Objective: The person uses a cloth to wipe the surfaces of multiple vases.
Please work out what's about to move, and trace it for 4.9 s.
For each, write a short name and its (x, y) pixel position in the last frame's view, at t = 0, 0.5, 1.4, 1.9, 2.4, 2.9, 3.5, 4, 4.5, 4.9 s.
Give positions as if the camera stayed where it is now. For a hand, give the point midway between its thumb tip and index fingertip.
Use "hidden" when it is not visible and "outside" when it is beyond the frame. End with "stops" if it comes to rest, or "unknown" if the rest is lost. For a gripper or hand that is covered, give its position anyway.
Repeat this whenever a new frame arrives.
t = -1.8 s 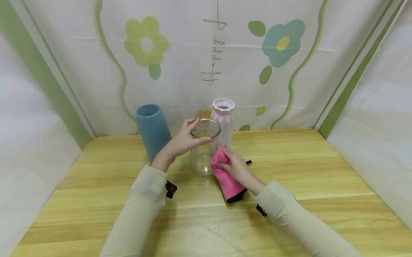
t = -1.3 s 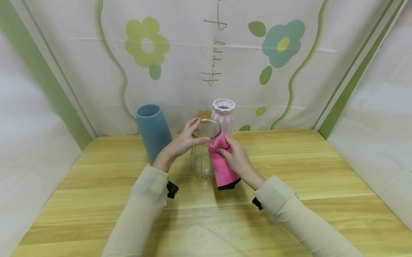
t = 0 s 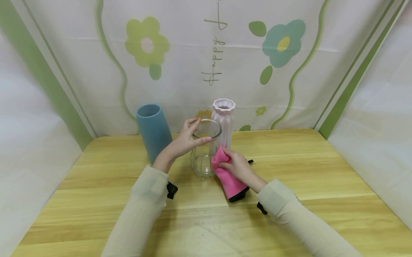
pink cloth with black edge: (229, 178) (223, 166) (225, 176) (227, 180) (222, 167) (224, 171) (229, 180) (223, 168) (225, 175) (227, 181)
right hand: (219, 156) (218, 142) (217, 155) (218, 158) (217, 144) (217, 149) (219, 157) (218, 145) (216, 154) (218, 158)

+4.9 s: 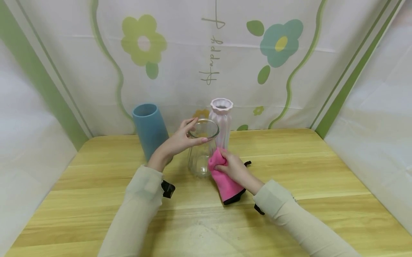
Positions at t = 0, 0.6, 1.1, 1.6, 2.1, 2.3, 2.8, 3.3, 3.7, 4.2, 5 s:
pink cloth with black edge: (225, 181) (220, 171) (219, 168) (221, 177) (223, 181) (221, 176) (219, 167) (222, 180) (222, 179) (220, 166) (221, 173)
right hand: (215, 158) (214, 146) (214, 146) (213, 158) (214, 158) (214, 152) (213, 146) (215, 157) (215, 155) (215, 141) (215, 148)

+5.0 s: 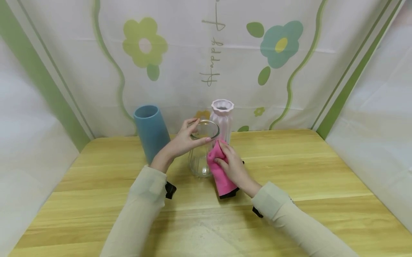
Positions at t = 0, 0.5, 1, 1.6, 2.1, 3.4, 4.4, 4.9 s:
pink cloth with black edge: (221, 173) (217, 164) (219, 172) (221, 180) (219, 166) (222, 167) (227, 179) (223, 169)
right hand: (216, 149) (217, 139) (215, 150) (217, 155) (218, 141) (217, 143) (218, 156) (216, 145)

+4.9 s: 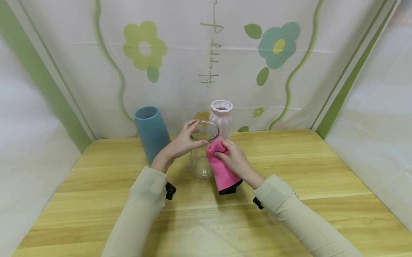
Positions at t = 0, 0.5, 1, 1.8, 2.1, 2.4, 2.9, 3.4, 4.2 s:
pink cloth with black edge: (222, 168) (228, 182) (223, 173) (222, 172) (225, 177) (223, 176) (220, 169) (223, 179) (219, 167)
right hand: (215, 145) (218, 161) (217, 149) (216, 152) (217, 156) (216, 154) (216, 147) (215, 158) (215, 145)

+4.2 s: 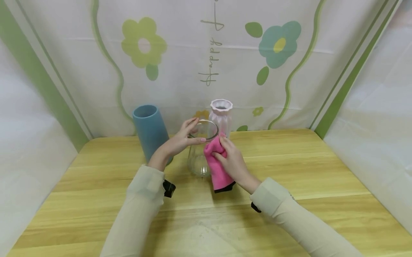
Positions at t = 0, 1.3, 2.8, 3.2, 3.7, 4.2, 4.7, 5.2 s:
pink cloth with black edge: (218, 166) (220, 165) (218, 168) (220, 176) (219, 172) (218, 168) (223, 179) (217, 166)
right hand: (215, 145) (217, 142) (214, 145) (216, 155) (215, 147) (214, 146) (216, 158) (214, 143)

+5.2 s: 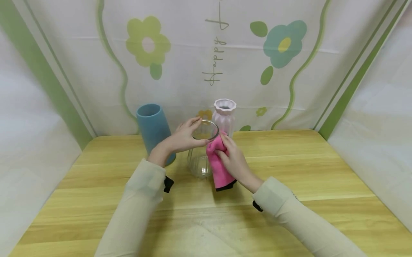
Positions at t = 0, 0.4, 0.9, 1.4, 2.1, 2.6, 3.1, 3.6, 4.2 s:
pink cloth with black edge: (220, 166) (220, 169) (225, 179) (219, 167) (218, 172) (220, 175) (218, 168) (221, 176) (220, 170)
right hand: (217, 142) (215, 148) (217, 157) (216, 143) (214, 151) (216, 152) (216, 143) (216, 155) (216, 147)

